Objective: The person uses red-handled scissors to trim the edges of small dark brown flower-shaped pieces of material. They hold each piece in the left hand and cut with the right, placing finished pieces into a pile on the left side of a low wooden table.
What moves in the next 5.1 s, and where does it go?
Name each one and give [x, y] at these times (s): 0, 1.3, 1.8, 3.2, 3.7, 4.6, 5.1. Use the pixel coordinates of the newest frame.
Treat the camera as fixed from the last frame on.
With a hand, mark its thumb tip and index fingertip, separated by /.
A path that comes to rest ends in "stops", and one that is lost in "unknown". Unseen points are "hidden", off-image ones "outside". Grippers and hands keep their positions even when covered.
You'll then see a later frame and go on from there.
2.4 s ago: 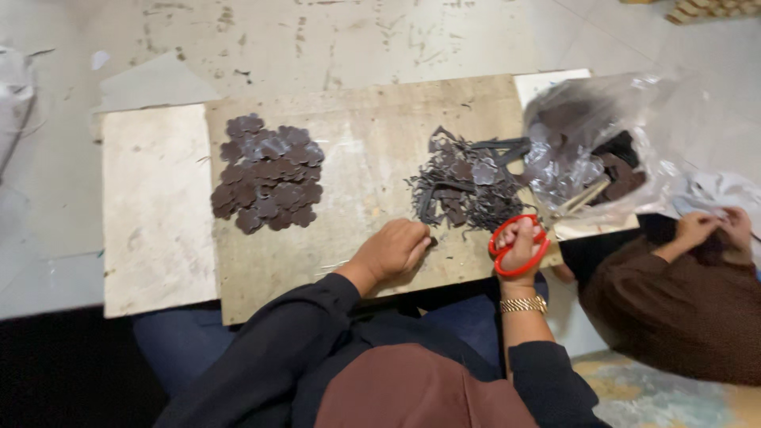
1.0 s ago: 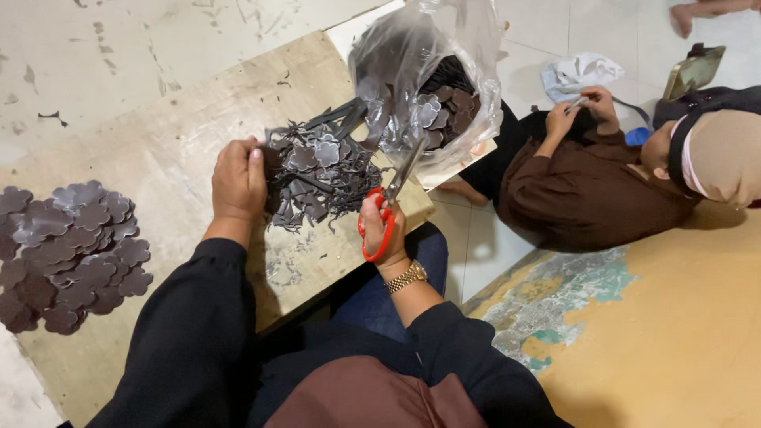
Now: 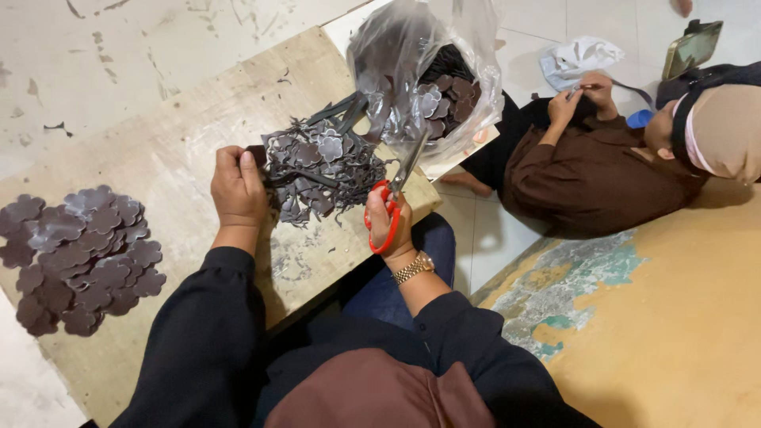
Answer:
red-handled scissors: [394, 194] [397, 191] [393, 186] [353, 220] [343, 228] [339, 230] [336, 231]
dark brown flower-shaped piece: [256, 156] [260, 163] [281, 171] [289, 186] [297, 181] [293, 182] [288, 179]
left hand: [245, 142]/[244, 144] [252, 151]/[250, 152] [269, 173]/[271, 168] [286, 191]/[285, 183] [286, 194]/[290, 181] [299, 197]/[289, 195] [293, 191]/[287, 196]
right hand: [368, 182]/[367, 193] [372, 175]/[371, 187] [366, 183]/[375, 197] [331, 258]/[334, 233] [326, 268]/[324, 247] [334, 255]/[322, 241] [331, 252]/[319, 246]

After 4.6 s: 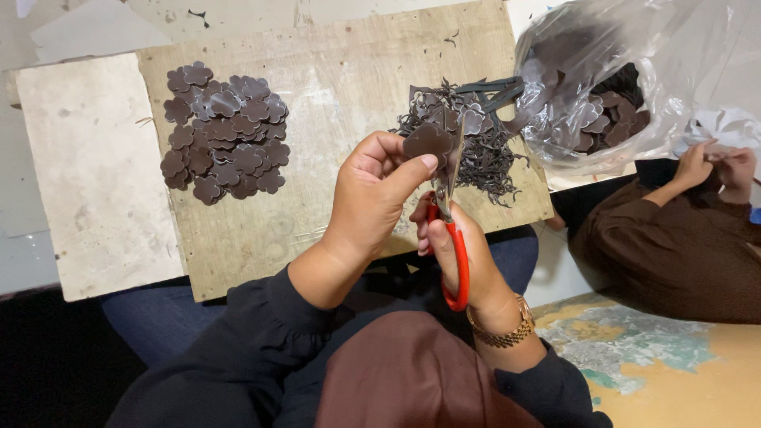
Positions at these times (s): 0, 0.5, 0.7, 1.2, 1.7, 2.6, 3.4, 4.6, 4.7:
red-handled scissors: [444, 206] [440, 206] [439, 202] [434, 201] [432, 198] [427, 207] [435, 202] [428, 206] [428, 205]
dark brown flower-shaped piece: [427, 144] [425, 140] [424, 138] [419, 137] [415, 137] [406, 139] [414, 139] [407, 149] [407, 149]
left hand: [427, 161]/[416, 154] [426, 153]/[415, 155] [426, 153]/[415, 158] [422, 151]/[410, 155] [417, 145]/[406, 150] [406, 151]/[396, 151] [411, 152]/[398, 152] [406, 160]/[390, 156] [405, 161]/[390, 156]
right hand: [435, 227]/[416, 210] [434, 223]/[412, 213] [433, 216]/[412, 220] [426, 216]/[405, 213] [426, 213]/[406, 217] [422, 224]/[412, 236] [432, 223]/[420, 233] [430, 229]/[422, 241] [430, 227]/[423, 242]

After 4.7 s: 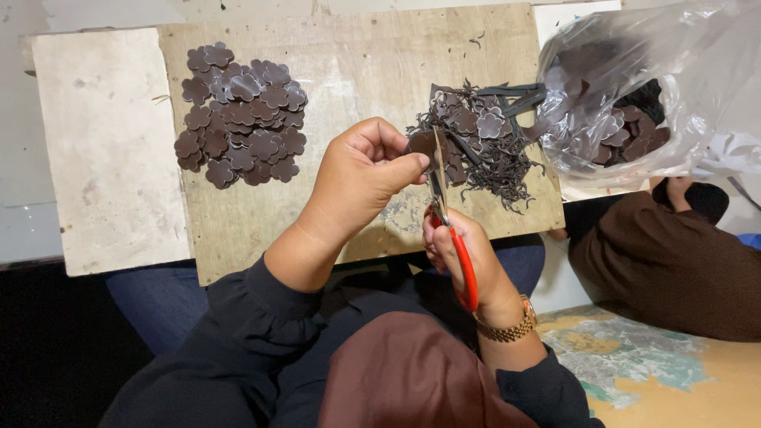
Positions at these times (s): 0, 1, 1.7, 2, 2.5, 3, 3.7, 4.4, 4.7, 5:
dark brown flower-shaped piece: [424, 149] [427, 151] [428, 152] [427, 161] [427, 166] [434, 169] stops
left hand: [421, 160]/[406, 155] [424, 162]/[410, 156] [426, 163]/[417, 156] [429, 170]/[424, 162] [430, 175]/[427, 170] [435, 173]/[434, 174] [438, 169]/[431, 179] [432, 159]/[435, 159] [434, 161]/[436, 172] [435, 161]/[436, 167]
right hand: [441, 228]/[431, 243] [439, 228]/[428, 238] [440, 235]/[416, 227] [445, 239]/[409, 216] [448, 241]/[413, 217] [451, 236]/[411, 221] [450, 220]/[418, 230] stops

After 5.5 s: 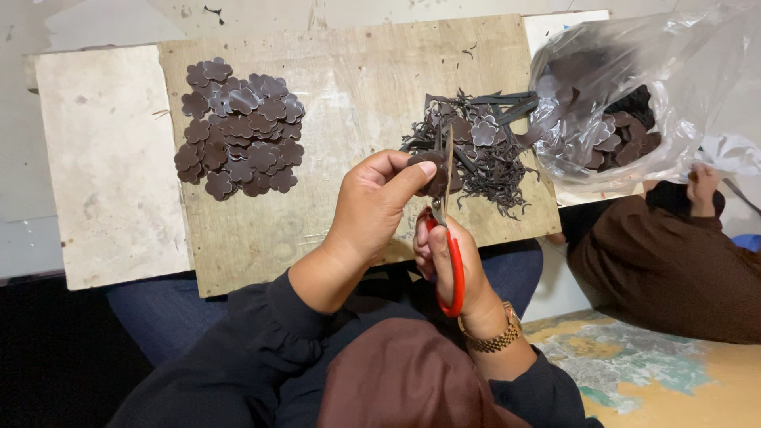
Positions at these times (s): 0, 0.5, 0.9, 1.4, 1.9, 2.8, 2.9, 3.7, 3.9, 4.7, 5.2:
dark brown flower-shaped piece: [428, 172] [421, 171] [416, 166] stops
left hand: [424, 168]/[428, 169] [419, 166]/[423, 165] [414, 161]/[418, 163] [414, 161]/[417, 162] [415, 166]/[418, 168] [417, 168]/[421, 172] [416, 167]/[421, 171] [415, 164]/[416, 164] stops

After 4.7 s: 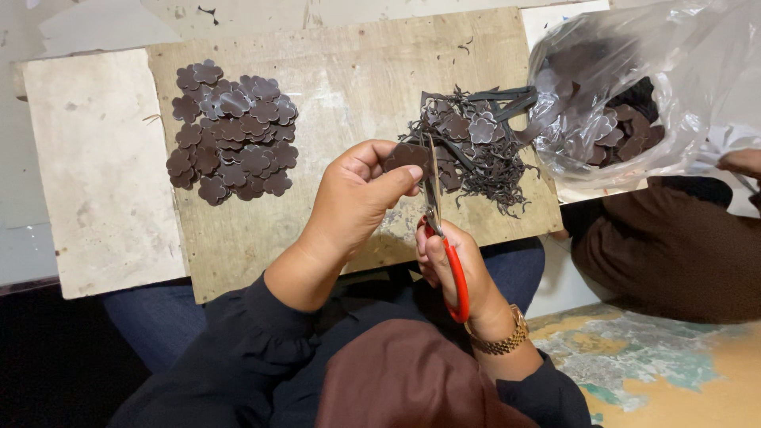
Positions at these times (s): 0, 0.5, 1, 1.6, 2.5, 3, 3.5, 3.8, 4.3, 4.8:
dark brown flower-shaped piece: [408, 162] [408, 167] [401, 167] [394, 173] [395, 170] [398, 175] [409, 183] [408, 181] [412, 180] [419, 185]
left hand: [414, 172]/[413, 161] [413, 177]/[410, 162] [407, 175]/[399, 154] [401, 184]/[386, 158] [399, 179]/[382, 157] [405, 182]/[388, 160] [413, 192]/[403, 177] [411, 187]/[405, 178] [415, 186]/[412, 178] [421, 191]/[418, 188]
right hand: [435, 241]/[423, 255] [432, 242]/[419, 252] [433, 246]/[423, 257] [423, 253]/[418, 258] [427, 245]/[420, 257] [427, 245]/[419, 255] [433, 251]/[404, 245] [434, 251]/[407, 248] [439, 247]/[402, 224] [448, 259]/[404, 227]

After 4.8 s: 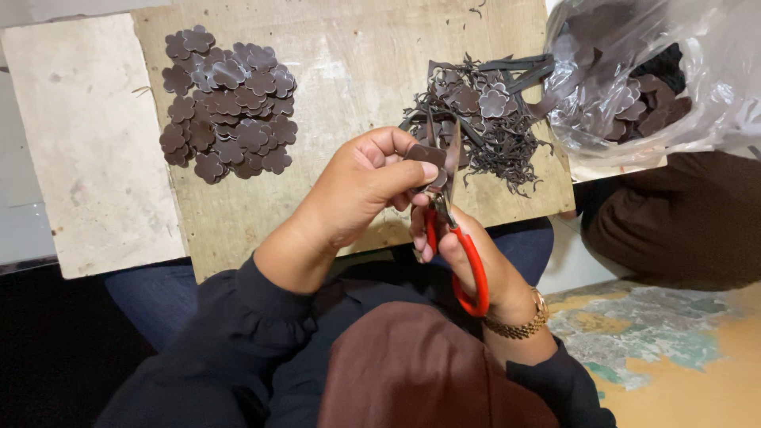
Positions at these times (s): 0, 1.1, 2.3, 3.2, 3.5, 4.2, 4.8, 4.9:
dark brown flower-shaped piece: [426, 163] [436, 159] [418, 161] [407, 152] stops
left hand: [427, 169]/[424, 166] [434, 160]/[430, 157] [419, 154]/[421, 152] [415, 151]/[416, 150] [416, 152]/[415, 151] [416, 156]/[416, 154] [416, 157]/[411, 146] [416, 161]/[411, 148]
right hand: [455, 240]/[409, 207] [452, 215]/[425, 223] [445, 231]/[427, 236] [440, 226]/[433, 242] [438, 226]/[429, 240] [441, 224]/[430, 241] [439, 227]/[422, 239] [440, 227]/[422, 236]

